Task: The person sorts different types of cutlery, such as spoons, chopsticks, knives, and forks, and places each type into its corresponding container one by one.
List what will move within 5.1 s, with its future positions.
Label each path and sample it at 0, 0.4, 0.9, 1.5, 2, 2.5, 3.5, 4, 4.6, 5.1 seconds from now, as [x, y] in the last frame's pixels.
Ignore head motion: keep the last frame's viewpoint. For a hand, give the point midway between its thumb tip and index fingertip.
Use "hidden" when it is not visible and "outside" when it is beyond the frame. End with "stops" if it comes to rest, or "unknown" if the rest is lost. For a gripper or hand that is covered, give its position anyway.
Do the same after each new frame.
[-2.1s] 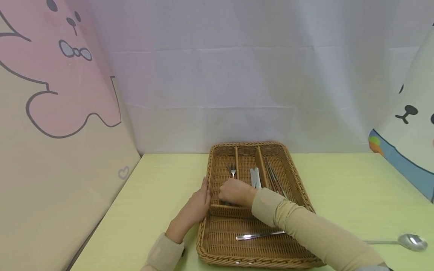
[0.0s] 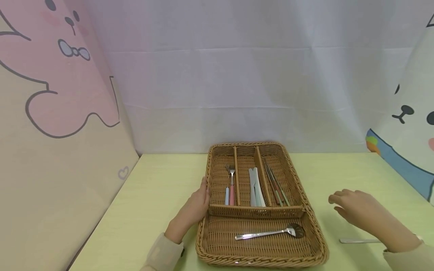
long metal spoon: [378, 241] [378, 241] [383, 240] [382, 239] [382, 238] [379, 233] [338, 204] [312, 201] [281, 210] [273, 223]
right hand: [332, 210] [351, 228] [361, 239] [360, 238] [360, 236] [361, 233] [319, 204] [294, 202] [267, 212] [256, 228]

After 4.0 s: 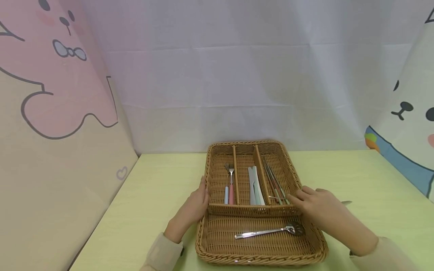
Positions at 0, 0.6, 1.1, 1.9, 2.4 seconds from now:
long metal spoon: [311, 201] [280, 209] [272, 223] [271, 239] [271, 240]
right hand: [294, 201] [267, 211] [256, 227] [262, 247] [262, 247]

